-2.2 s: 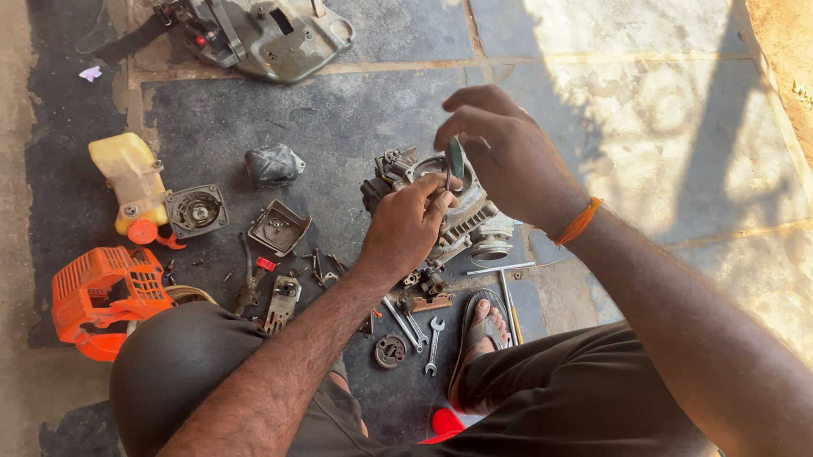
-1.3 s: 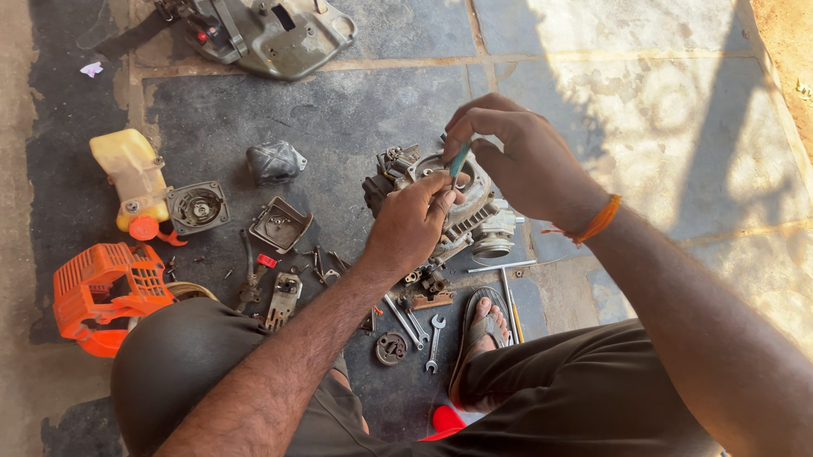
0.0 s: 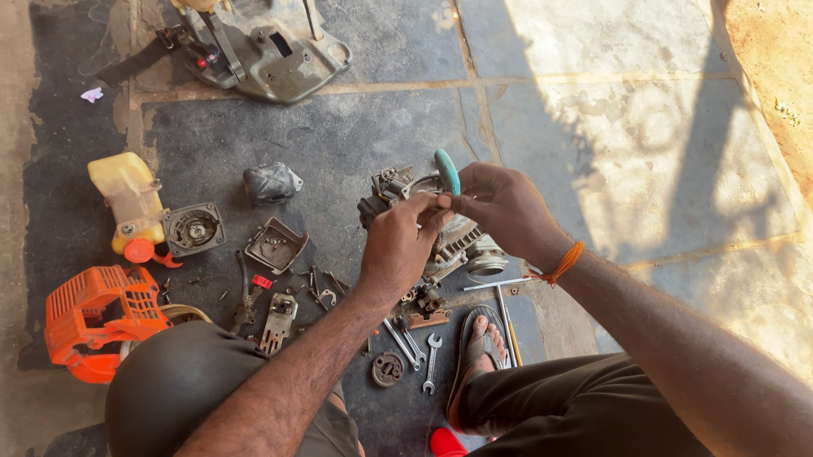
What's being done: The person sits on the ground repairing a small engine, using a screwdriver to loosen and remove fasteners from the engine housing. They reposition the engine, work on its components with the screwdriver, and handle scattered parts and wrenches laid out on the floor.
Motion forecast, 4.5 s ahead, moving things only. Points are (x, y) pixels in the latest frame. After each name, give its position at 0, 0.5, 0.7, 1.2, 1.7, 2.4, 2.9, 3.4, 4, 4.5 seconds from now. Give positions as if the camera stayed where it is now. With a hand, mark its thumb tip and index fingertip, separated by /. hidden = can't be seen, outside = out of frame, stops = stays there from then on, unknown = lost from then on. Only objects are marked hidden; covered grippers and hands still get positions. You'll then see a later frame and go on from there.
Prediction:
left hand: (448, 216)/(442, 209) (449, 214)/(451, 205) (445, 217)/(446, 211) (445, 221)/(443, 217) (447, 226)/(439, 220) (445, 230)/(435, 225) (445, 232)/(435, 230) stops
right hand: (441, 206)/(450, 189) (454, 177)/(432, 165) (454, 163)/(444, 153) (451, 179)/(435, 170) (455, 178)/(444, 165) (437, 182)/(436, 158) (450, 171)/(449, 155) (458, 170)/(434, 166) (453, 167)/(451, 171) (454, 166)/(451, 147)

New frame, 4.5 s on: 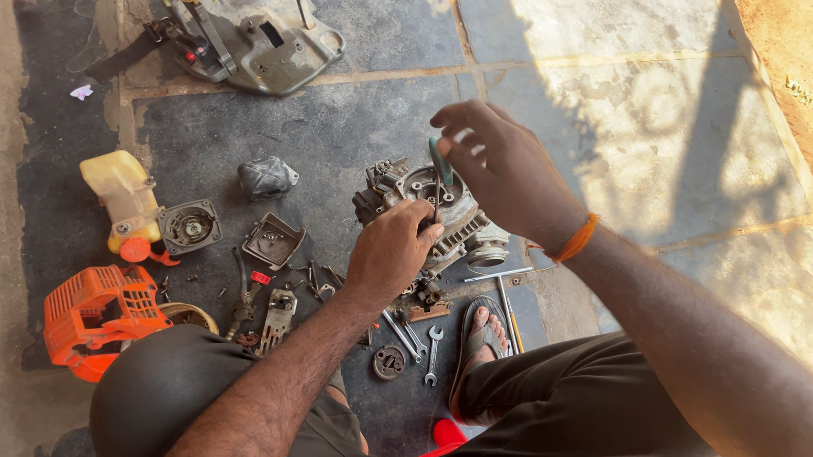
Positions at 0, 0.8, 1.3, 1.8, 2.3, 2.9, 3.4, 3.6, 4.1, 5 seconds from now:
teal T-handle screwdriver: (441, 168) (446, 163) (478, 132) (510, 142) (503, 141) (492, 155) (496, 144) (498, 138) (495, 138) (501, 117)
small grey metal engine block: (431, 215) (418, 214) (424, 217) (428, 216) (434, 215) (430, 216) (433, 214) (433, 214) (431, 206) (435, 183)
left hand: (440, 227)/(429, 225) (440, 240)/(425, 209) (433, 227)/(424, 220) (458, 208)/(434, 196) (465, 260)/(443, 198) (464, 254)/(444, 200) (459, 254)/(447, 198) (468, 250)/(447, 197) (475, 245)/(447, 194) (478, 222)/(454, 178)
right hand: (445, 154)/(442, 134) (425, 180)/(427, 149) (465, 143)/(463, 105) (504, 145)/(509, 120) (496, 146)/(508, 122) (466, 132)/(480, 140) (486, 127)/(485, 139) (477, 125)/(500, 141) (477, 129)/(481, 144) (472, 109)/(498, 125)

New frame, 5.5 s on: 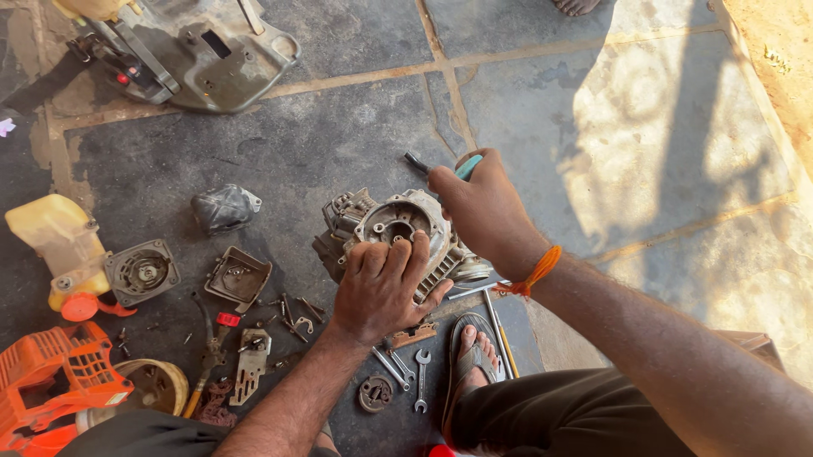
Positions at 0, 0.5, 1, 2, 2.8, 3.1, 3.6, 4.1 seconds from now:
teal T-handle screwdriver: (465, 171) (466, 174) (499, 202) (498, 242) (496, 231) (501, 248) (497, 230) (499, 232)
small grey metal engine block: (398, 241) (398, 232) (419, 257) (417, 283) stops
left hand: (448, 285)/(418, 237) (447, 283)/(421, 232) (452, 325)/(426, 252) (427, 347)/(407, 277) (428, 340)/(409, 273) (431, 341)/(410, 274) stops
right hand: (436, 176)/(463, 177) (453, 189)/(454, 186) (480, 215)/(494, 186) (495, 264)/(483, 220) (497, 249)/(486, 205) (506, 241)/(484, 244) (503, 244)/(493, 201) (507, 225)/(497, 211)

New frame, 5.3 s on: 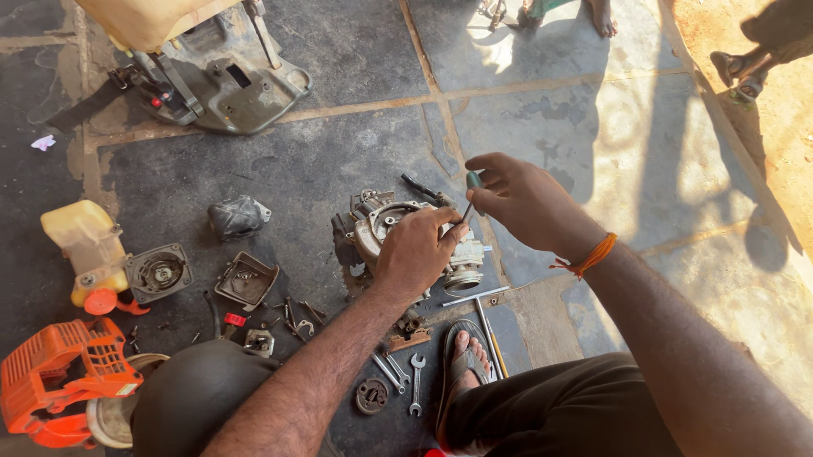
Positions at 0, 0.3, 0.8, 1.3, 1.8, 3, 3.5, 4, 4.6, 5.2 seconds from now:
right hand: (470, 193)/(471, 166) (480, 202)/(453, 190) (458, 192)/(476, 170) (475, 186)/(456, 182) (459, 200)/(468, 175) (475, 202)/(459, 168) (470, 189)/(485, 165) (475, 193)/(457, 193) (474, 197)/(454, 184) (464, 198)/(468, 179)

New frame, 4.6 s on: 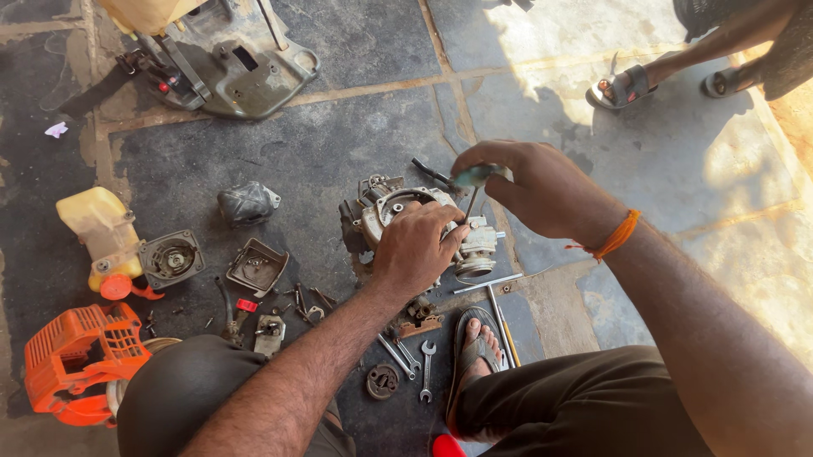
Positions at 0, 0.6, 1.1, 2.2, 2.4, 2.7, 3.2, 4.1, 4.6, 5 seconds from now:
right hand: (485, 184)/(464, 169) (474, 185)/(479, 164) (484, 177)/(483, 147) (480, 171)/(491, 149) (487, 181)/(472, 166) (483, 166)/(490, 149) (483, 172)/(469, 163) (471, 171)/(488, 151) (494, 177)/(475, 173) (469, 180)/(500, 164)

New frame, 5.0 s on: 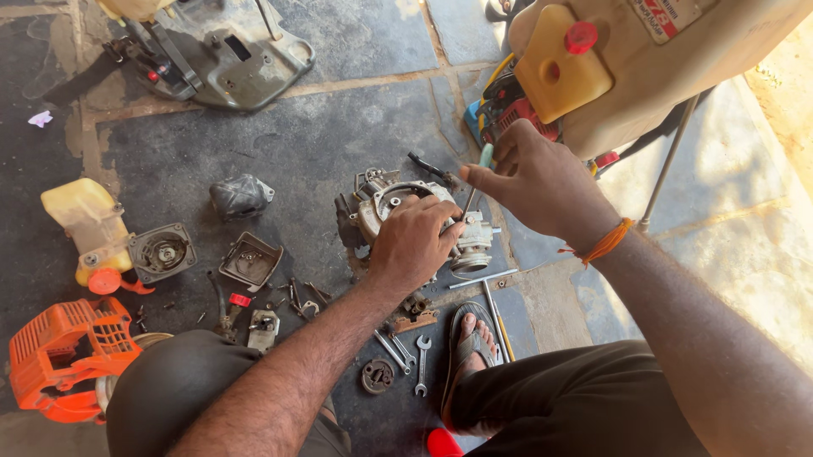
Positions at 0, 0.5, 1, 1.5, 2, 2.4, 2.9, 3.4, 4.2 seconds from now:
right hand: (468, 172)/(499, 156) (485, 169)/(470, 151) (467, 179)/(474, 162) (495, 165)/(477, 161) (487, 164)/(473, 163) (484, 175)/(479, 158) (470, 174)/(499, 140) (488, 164)/(473, 155) (482, 169)/(492, 145)

